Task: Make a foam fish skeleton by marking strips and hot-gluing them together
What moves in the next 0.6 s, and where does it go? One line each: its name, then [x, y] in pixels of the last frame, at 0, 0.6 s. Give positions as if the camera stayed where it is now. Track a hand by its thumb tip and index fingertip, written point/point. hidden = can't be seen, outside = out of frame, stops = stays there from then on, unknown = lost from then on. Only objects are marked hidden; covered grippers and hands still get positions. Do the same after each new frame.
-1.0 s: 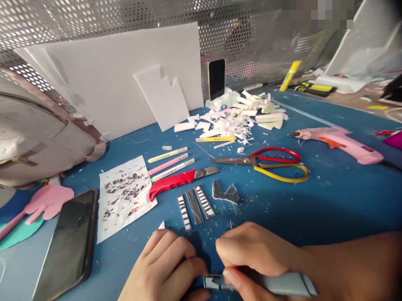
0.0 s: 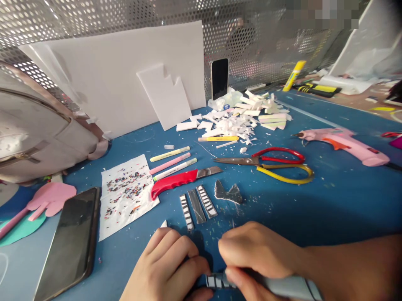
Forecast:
grey marker pen: [273, 285] [281, 270]
black-and-white marked foam strip: [221, 281] [230, 283]
right hand: [231, 277]/[252, 279] [234, 260]/[256, 273]

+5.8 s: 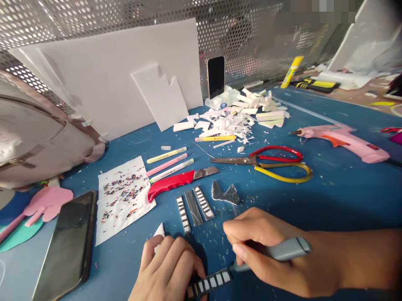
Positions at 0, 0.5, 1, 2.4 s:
grey marker pen: [271, 254] [276, 264] [297, 256] [287, 247]
black-and-white marked foam strip: hidden hidden [202, 270] [169, 222]
right hand: [236, 258]/[260, 260] [240, 269]/[264, 266] [255, 248]/[275, 265] [250, 240]/[262, 258]

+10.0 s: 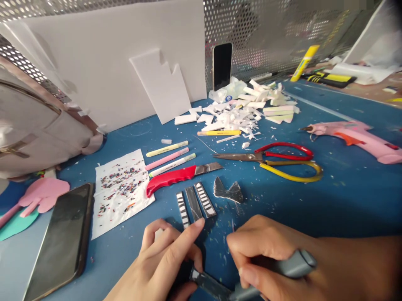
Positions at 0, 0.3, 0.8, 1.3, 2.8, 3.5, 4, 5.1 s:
grey marker pen: [275, 273] [277, 281] [269, 277] [277, 279] [261, 270] [264, 278] [272, 282] [268, 276]
right hand: [238, 269]/[271, 280] [239, 278]/[267, 284] [236, 276]/[265, 284] [235, 284]/[267, 285] [234, 291]/[263, 289] outside/[250, 294] [236, 299]/[259, 295] [234, 287]/[266, 293]

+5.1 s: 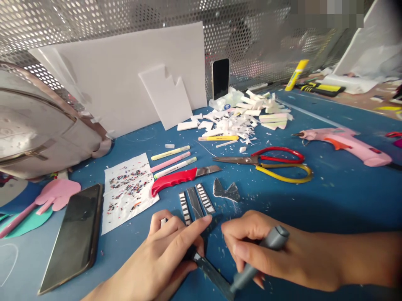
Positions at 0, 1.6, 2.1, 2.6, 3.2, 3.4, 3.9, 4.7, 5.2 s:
grey marker pen: [258, 258] [271, 244] [271, 244] [259, 243] [262, 252] [262, 255] [260, 255] [260, 255] [255, 250]
right hand: [229, 265]/[257, 275] [247, 252]/[260, 256] [247, 239]/[263, 254] [229, 248]/[253, 253] [231, 262]/[253, 264] [233, 268]/[259, 267] [233, 270]/[251, 266] [231, 269]/[253, 266] [227, 256]/[246, 262]

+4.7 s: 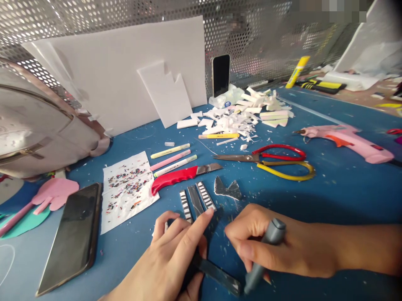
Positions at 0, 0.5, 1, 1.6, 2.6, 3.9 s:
grey marker pen: [264, 254] [259, 249] [257, 245] [262, 249] [270, 228] [269, 225]
black-and-white marked foam strip: [219, 276] [219, 276] [219, 277] [219, 277] [172, 217] [174, 218]
white triangular foam fish head: [166, 227] [166, 227] [166, 227] [166, 227] [166, 227] [158, 221]
left hand: [195, 255]/[210, 213] [197, 254]/[209, 212] [195, 256]/[211, 214] [195, 258]/[211, 216] [148, 207]/[146, 158] [151, 222]/[157, 175]
right hand: [236, 269]/[257, 265] [231, 255]/[250, 261] [232, 254]/[254, 262] [232, 249]/[258, 264] [249, 211]/[256, 239] [248, 210]/[257, 238]

